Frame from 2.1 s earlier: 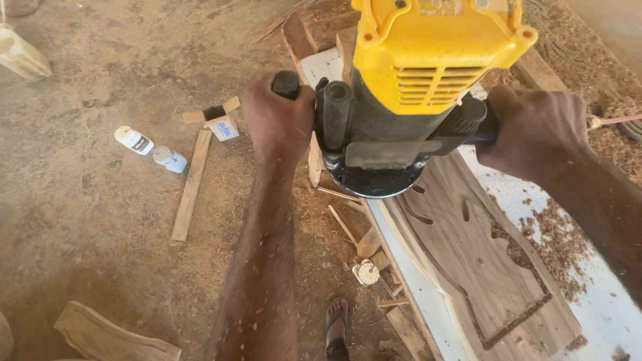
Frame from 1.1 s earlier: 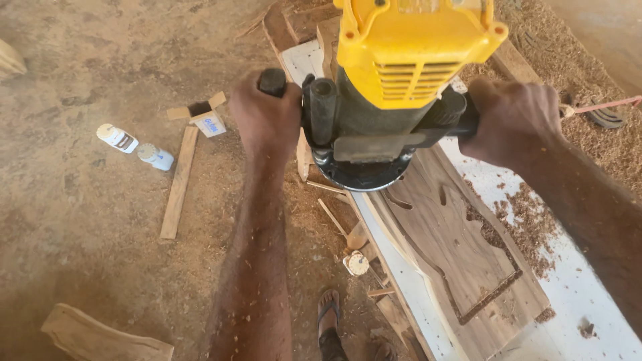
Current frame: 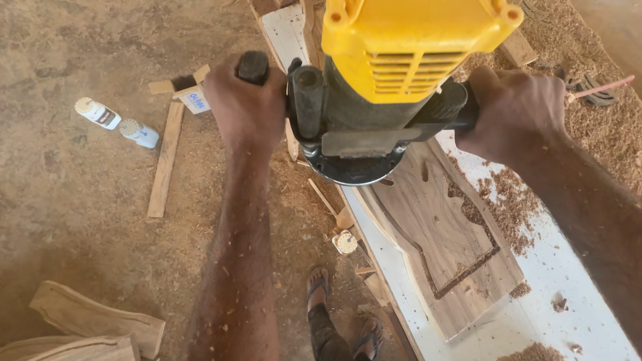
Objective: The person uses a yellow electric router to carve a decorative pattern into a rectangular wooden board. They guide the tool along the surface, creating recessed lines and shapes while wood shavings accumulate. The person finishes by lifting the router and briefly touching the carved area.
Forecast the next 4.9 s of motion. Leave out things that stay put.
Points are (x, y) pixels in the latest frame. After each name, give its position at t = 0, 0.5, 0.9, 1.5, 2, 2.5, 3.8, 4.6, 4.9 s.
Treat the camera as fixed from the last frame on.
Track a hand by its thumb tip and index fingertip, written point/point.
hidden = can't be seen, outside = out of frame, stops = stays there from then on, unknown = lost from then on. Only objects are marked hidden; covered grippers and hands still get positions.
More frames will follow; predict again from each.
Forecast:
yellow and black electric router: (383, 90) (366, 62) (386, 96) (394, 107) (380, 85) (370, 73) (379, 101) (384, 110) (398, 126)
left hand: (272, 63)/(266, 81) (263, 37)/(257, 52) (272, 63)/(266, 76) (289, 79)/(284, 100) (281, 60)/(277, 76) (269, 40)/(267, 62) (280, 81)/(279, 97) (282, 102)/(282, 114) (290, 120)/(288, 134)
right hand: (461, 106)/(475, 97) (450, 93)/(464, 82) (457, 117)/(476, 109) (467, 125)/(487, 118) (457, 111)/(473, 100) (449, 103)/(463, 88) (464, 122)/(479, 111) (465, 134)/(479, 122) (476, 148)/(494, 141)

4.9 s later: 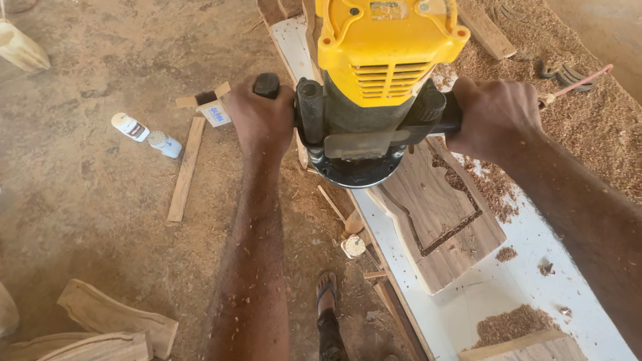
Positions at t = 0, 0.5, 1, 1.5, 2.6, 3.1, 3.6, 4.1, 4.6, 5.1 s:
yellow and black electric router: (375, 93) (392, 104) (403, 115) (409, 125) (406, 142) (414, 142) (420, 152) (432, 170) (436, 181) (442, 189)
left hand: (283, 88)/(281, 99) (295, 98)/(293, 106) (303, 107)/(299, 115) (305, 108)/(299, 118) (295, 119)/(290, 137) (314, 115)/(303, 112) (316, 120)/(304, 122) (315, 143)/(310, 158) (327, 171)/(324, 194) (340, 196)/(343, 220)
right hand: (449, 116)/(464, 107) (466, 132)/(479, 121) (479, 138)/(493, 131) (486, 140)/(495, 129) (490, 136)/(485, 120) (505, 163)/(518, 168) (507, 167)/(520, 163) (519, 170)/(522, 149) (535, 190)/(538, 150) (532, 184)/(538, 166)

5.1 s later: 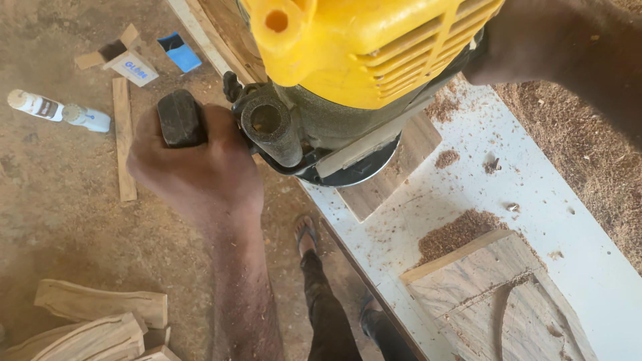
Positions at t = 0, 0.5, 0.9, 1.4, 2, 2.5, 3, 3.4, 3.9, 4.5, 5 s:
yellow and black electric router: (353, 85) (374, 90) (396, 96) (423, 99) (444, 94) (430, 75) (360, 55) (324, 29) (291, 3) outside outside
left hand: (205, 115)/(209, 144) (233, 128)/(239, 158) (254, 136)/(262, 162) (278, 143)/(290, 167) (291, 132)/(297, 152) (257, 105)/(260, 125) (190, 82)/(193, 108) (166, 45)/(166, 68) (146, 9)/(143, 31) outside/(124, 6) outside
right hand: (471, 62)/(477, 38) (476, 64)/(483, 41) (495, 66)/(500, 38) (498, 70)/(500, 34) (512, 80)/(509, 39) (510, 72)/(506, 21) (480, 46)/(484, 6) (442, 23)/outside (426, 20)/(437, 5) (400, 19)/(414, 3) (383, 4)/outside

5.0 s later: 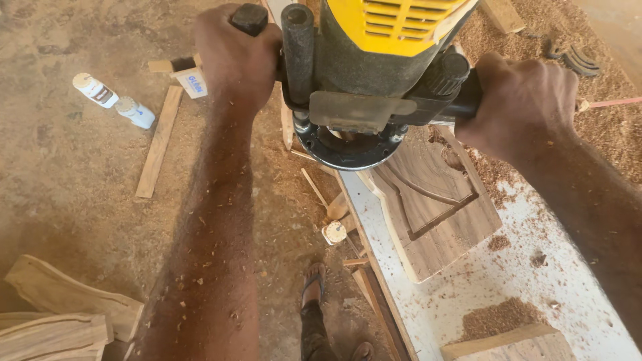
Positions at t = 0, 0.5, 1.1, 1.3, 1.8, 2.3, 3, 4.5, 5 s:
yellow and black electric router: (376, 58) (406, 75) (406, 71) (417, 71) (442, 70) (386, 42) (394, 88) (463, 169) (510, 182)
left hand: (279, 26)/(266, 41) (288, 53)/(283, 65) (280, 51)/(273, 48) (282, 53)/(274, 52) (298, 52)/(287, 51) (270, 14)/(264, 19) (274, 68)/(265, 78) (331, 138)/(323, 141) (369, 152)/(367, 169)
right hand: (471, 107)/(487, 97) (493, 119)/(507, 114) (481, 99)/(495, 97) (491, 113)/(501, 100) (509, 109)/(520, 105) (468, 90)/(481, 84) (478, 118)/(494, 114) (558, 182)/(558, 141) (609, 188)/(604, 144)

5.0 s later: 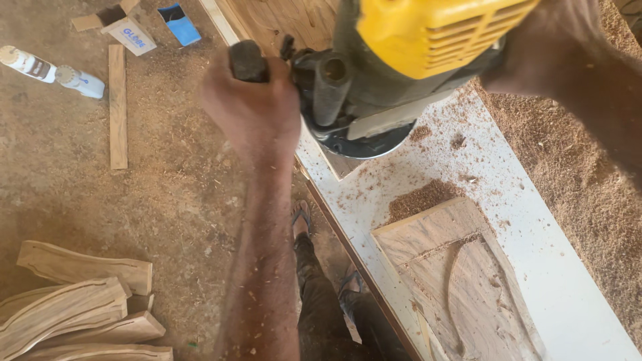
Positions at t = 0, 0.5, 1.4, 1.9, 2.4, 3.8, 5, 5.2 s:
yellow and black electric router: (401, 62) (409, 62) (332, 35) (311, 9) outside (346, 36) (350, 28) (382, 33)
left hand: (262, 57)/(261, 72) (272, 48)/(267, 65) outside unknown
right hand: (500, 53)/(491, 6) (505, 43)/(500, 14) (435, 49)/(456, 45) (417, 36)/(436, 29) (395, 30)/(408, 12) (439, 49)/(460, 45) (443, 45)/(460, 38) (465, 57)/(475, 43)

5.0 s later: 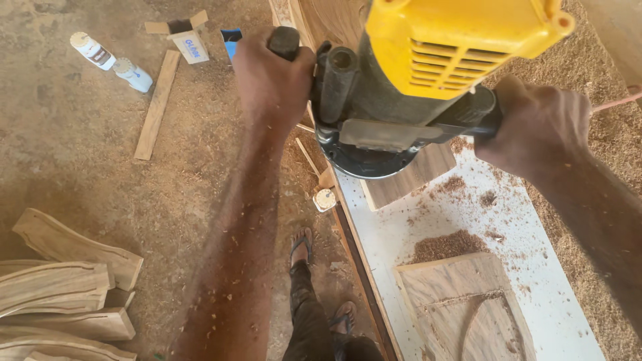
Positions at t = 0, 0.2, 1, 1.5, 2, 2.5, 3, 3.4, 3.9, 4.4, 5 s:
yellow and black electric router: (413, 85) (441, 95) (477, 124) (489, 128) (452, 112) (440, 107) (437, 114) (436, 114) (430, 107) (419, 99) (429, 114)
left hand: (302, 47)/(296, 51) (318, 61)/(310, 64) (358, 76)/(350, 74) (362, 63)/(350, 53) (347, 81)/(339, 70) (335, 81)/(330, 83) (332, 87)/(326, 92) (328, 88)/(323, 91) (322, 79)/(319, 86) (316, 77)/(311, 82) (319, 83)/(314, 91)
right hand: (489, 115)/(506, 113) (508, 130)/(519, 120) (540, 159)/(555, 153) (555, 174)/(566, 170) (536, 151)/(546, 144) (510, 134)/(528, 120) (509, 135)/(527, 128) (508, 129)/(526, 132) (506, 136)/(522, 129) (501, 130)/(516, 123) (506, 131)/(519, 135)

